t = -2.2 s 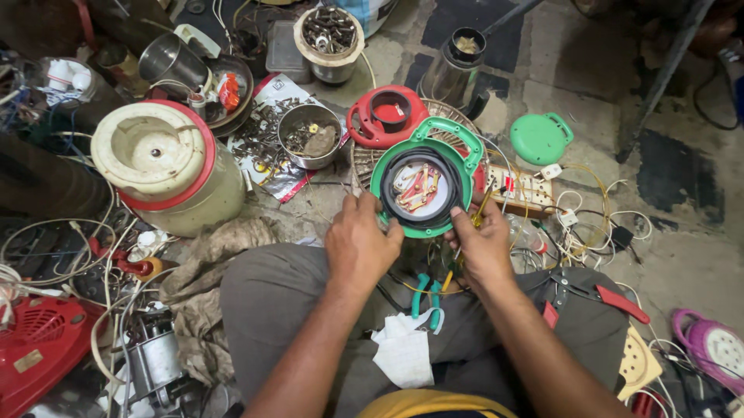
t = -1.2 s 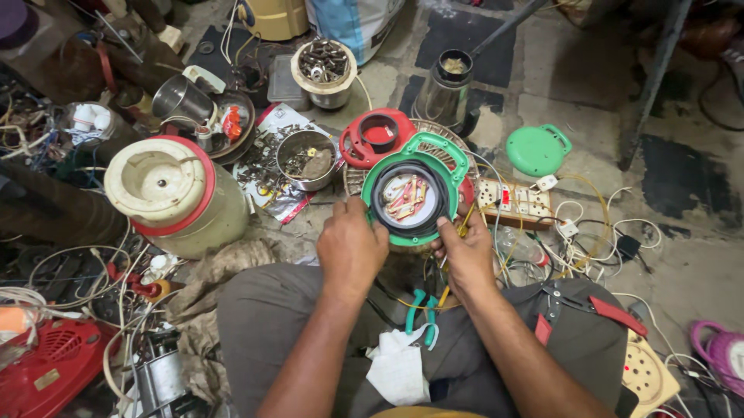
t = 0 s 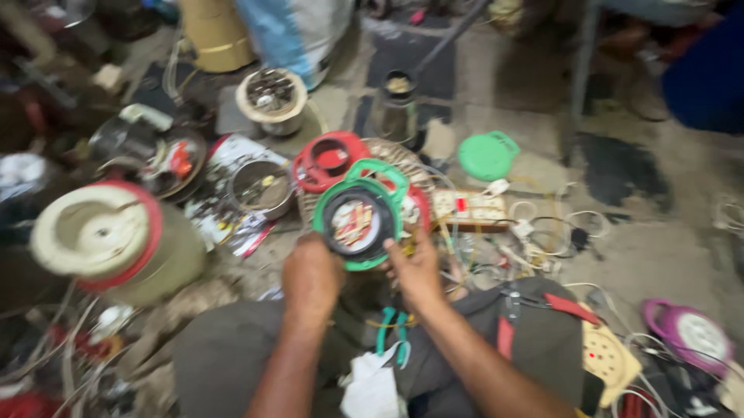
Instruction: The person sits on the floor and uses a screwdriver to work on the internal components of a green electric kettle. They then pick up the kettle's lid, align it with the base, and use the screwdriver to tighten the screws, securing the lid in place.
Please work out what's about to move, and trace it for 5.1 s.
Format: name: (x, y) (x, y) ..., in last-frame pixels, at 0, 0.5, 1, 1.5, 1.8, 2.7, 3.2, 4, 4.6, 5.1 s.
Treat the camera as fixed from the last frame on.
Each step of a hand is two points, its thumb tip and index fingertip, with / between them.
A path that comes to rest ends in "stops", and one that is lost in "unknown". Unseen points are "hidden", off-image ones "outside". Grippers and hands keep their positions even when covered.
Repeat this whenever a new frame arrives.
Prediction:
green round casing base with coiled black cable: (357, 218) (358, 226) (357, 222) (351, 226) (339, 230) (313, 260) (318, 264) (322, 264) (329, 249) (344, 206)
green plastic lid with handle: (486, 156) (486, 156) (486, 156) (486, 156) (486, 156) (472, 171) (465, 160) (459, 165) (449, 155) (460, 125)
yellow-handled screwdriver: (410, 244) (416, 246) (417, 236) (453, 195) (491, 141) (498, 136) hidden hidden (482, 171) (482, 171)
left hand: (327, 253)/(320, 247) (329, 253)/(321, 251) (293, 224)/(297, 220) (304, 214)/(310, 211) (291, 225)/(293, 218) (274, 258)/(285, 256) (272, 256)/(286, 253) (270, 254)/(290, 247) (275, 242)/(288, 236) (303, 214)/(310, 204)
right hand: (385, 242)/(395, 224) (387, 247)/(396, 229) (396, 240)/(398, 228) (445, 206)/(442, 201) (492, 161)/(494, 154) (492, 157)/(508, 151) (442, 168)/(491, 150) (493, 175)/(504, 168) (426, 171)/(468, 142) (433, 157)/(488, 101)

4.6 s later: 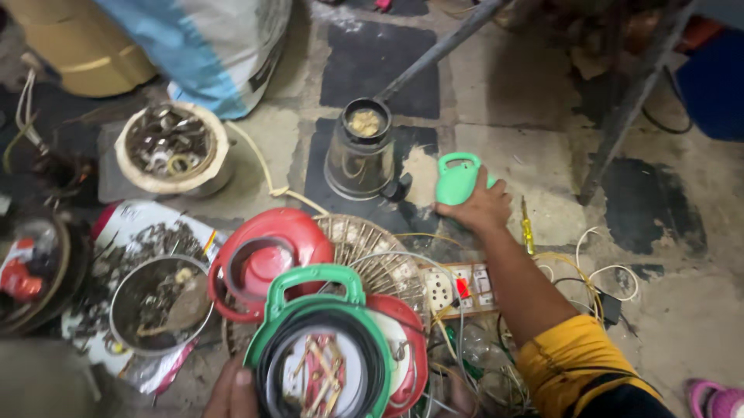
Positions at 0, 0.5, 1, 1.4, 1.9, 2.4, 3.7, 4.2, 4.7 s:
green round casing base with coiled black cable: (320, 358) (337, 332) (336, 331) (297, 328) (322, 320) (348, 338) (362, 362) (350, 375) (340, 374)
green plastic lid with handle: (460, 181) (488, 169) (467, 246) (334, 304) (339, 314) (352, 310) (372, 333) (363, 342) (357, 341)
left hand: (241, 372)/(261, 341) (276, 358)/(285, 329) (291, 375)/(289, 340) (303, 372)/(295, 338) (308, 368)/(299, 334) (293, 372)/(303, 339) (323, 390)/(306, 332) (323, 405)/(312, 340) (309, 379)/(307, 330)
right hand: (436, 212)/(486, 166) (460, 229)/(534, 140) (421, 349)/(517, 222) outside/(368, 278) (332, 370)/(372, 274) (430, 311)/(411, 291) (404, 335)/(396, 290) (392, 345)/(381, 297) outside/(387, 307)

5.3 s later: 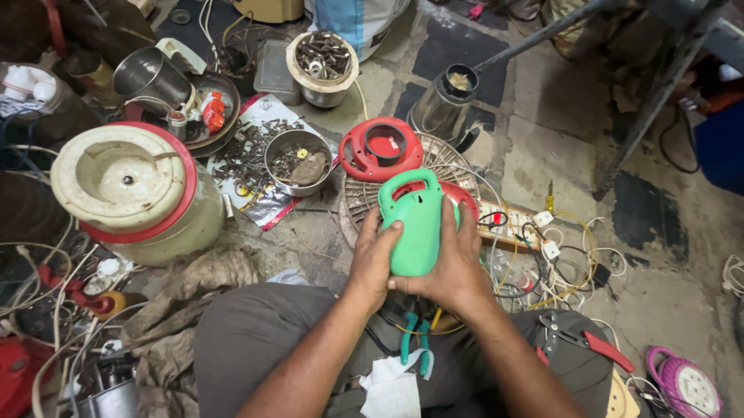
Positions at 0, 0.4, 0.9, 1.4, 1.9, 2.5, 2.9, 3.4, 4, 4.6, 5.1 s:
green round casing base with coiled black cable: (408, 230) (406, 233) (407, 234) (404, 233) (411, 236) (412, 236) (413, 238) (415, 239) (423, 243) (430, 251) (430, 254)
green plastic lid with handle: (415, 228) (419, 229) (418, 231) (427, 228) (415, 234) (415, 233) (416, 236) (417, 238) (424, 243) (431, 251) (431, 254)
left hand: (396, 223)/(395, 202) (380, 225)/(389, 203) (382, 226)/(393, 205) (379, 224)/(394, 205) (380, 225)/(395, 205) (381, 224)/(395, 204) (379, 224)/(395, 204) (404, 223)/(400, 209) (404, 230)/(399, 211) (410, 238)/(411, 211) (402, 238)/(407, 220)
right hand: (396, 284)/(455, 198) (402, 280)/(459, 196) (402, 283)/(454, 198) (402, 282)/(465, 200) (397, 287)/(453, 201) (398, 287)/(452, 202) (399, 289)/(454, 204) (399, 294)/(450, 209) (456, 258)/(469, 229) (468, 254)/(457, 235) (463, 261)/(459, 237)

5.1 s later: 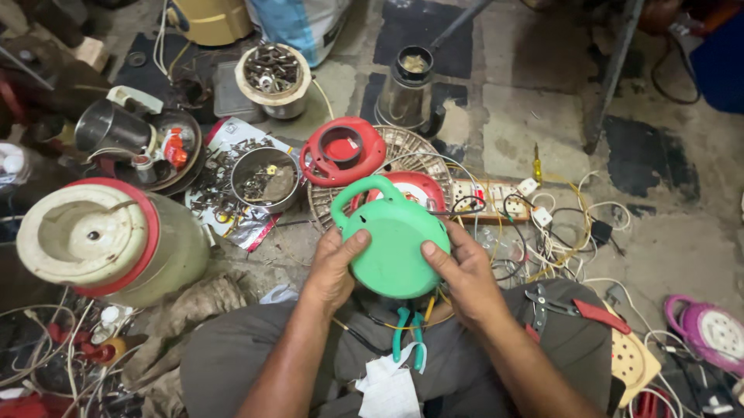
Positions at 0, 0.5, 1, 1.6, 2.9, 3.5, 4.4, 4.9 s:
green round casing base with coiled black cable: (395, 244) (399, 251) (398, 248) (397, 239) (397, 243) (405, 256) (391, 225) (388, 224)
green plastic lid with handle: (396, 244) (400, 251) (400, 248) (399, 239) (398, 243) (406, 257) (391, 225) (388, 224)
left hand: (364, 233)/(370, 213) (362, 239)/(373, 220) (367, 236)/(372, 216) (386, 239)/(374, 207) (387, 231)/(382, 207) (397, 243)/(393, 218) (366, 222)/(363, 198) (369, 226)/(363, 197)
right hand: (426, 246)/(423, 221) (451, 236)/(437, 216) (457, 227)/(445, 220) (445, 219)/(430, 221) (444, 230)/(458, 214) (377, 221)/(376, 185) (411, 206)/(403, 197) (430, 219)/(420, 207)

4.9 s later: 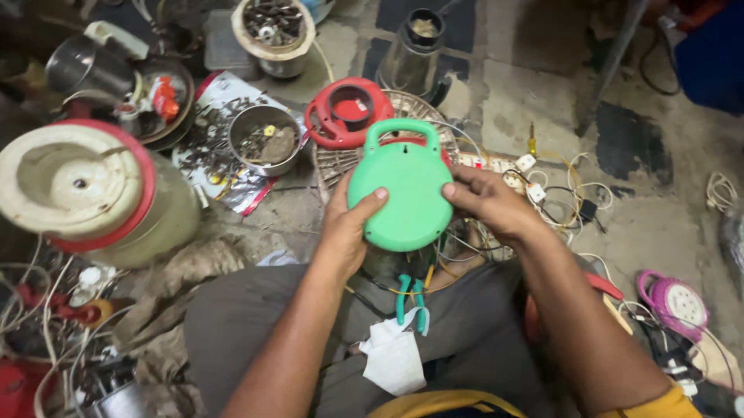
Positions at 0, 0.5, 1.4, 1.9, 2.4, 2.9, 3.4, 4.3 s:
green round casing base with coiled black cable: (400, 192) (402, 194) (391, 214) (392, 205) stops
green plastic lid with handle: (400, 192) (402, 194) (391, 214) (392, 205) stops
yellow-handled screwdriver: (532, 140) (532, 140) (543, 159) (566, 94) (435, 144) (419, 148) (417, 147) (416, 143)
left hand: (383, 191)/(375, 163) (386, 195)/(378, 169) (375, 206)/(369, 187) (381, 199)/(369, 177) (383, 195)/(374, 172) (383, 196)/(374, 174) (384, 197)/(375, 174) (378, 183)/(351, 165)
right hand: (444, 189)/(431, 177) (444, 193)/(432, 176) (549, 158)/(554, 158) (561, 97)/(568, 97) (433, 154)/(444, 125) (416, 157)/(424, 128) (415, 154)/(422, 124) (414, 148)/(426, 111)

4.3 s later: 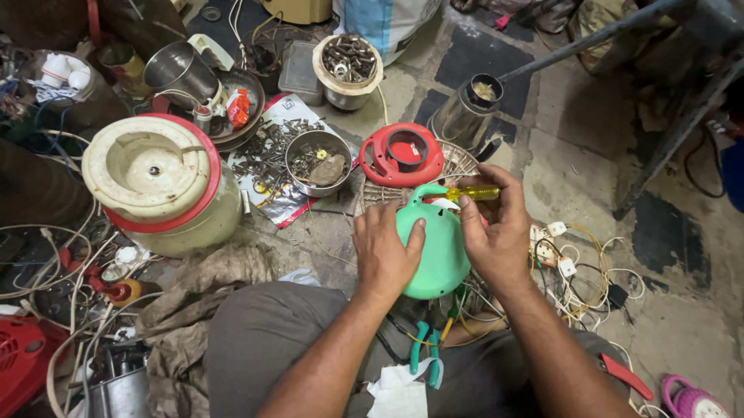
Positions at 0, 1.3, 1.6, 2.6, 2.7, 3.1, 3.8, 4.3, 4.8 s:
green round casing base with coiled black cable: (430, 247) (429, 252) (423, 254) (429, 259) (427, 259) (430, 264) (435, 263) (433, 264) (436, 270)
green plastic lid with handle: (434, 247) (431, 255) (423, 256) (431, 262) (429, 261) (431, 264) (437, 264) (435, 266) (439, 274)
yellow-handled screwdriver: (467, 194) (431, 207) (447, 210) (458, 212) (457, 211) (493, 204) (476, 251) (478, 257) (463, 251)
left hand: (421, 224)/(398, 202) (415, 227)/(404, 217) (423, 221)/(398, 208) (436, 245)/(416, 211) (435, 245)/(416, 211) (436, 243)/(424, 219) (444, 246)/(424, 215) (443, 249)/(426, 217) (447, 255)/(433, 222)
right hand: (465, 199)/(482, 167) (417, 218)/(420, 208) (433, 201)/(437, 199) (430, 219)/(440, 213) (427, 220)/(440, 215) (475, 203)/(481, 204) (481, 269)/(474, 239) (474, 266)/(470, 242) (468, 260)/(476, 245)

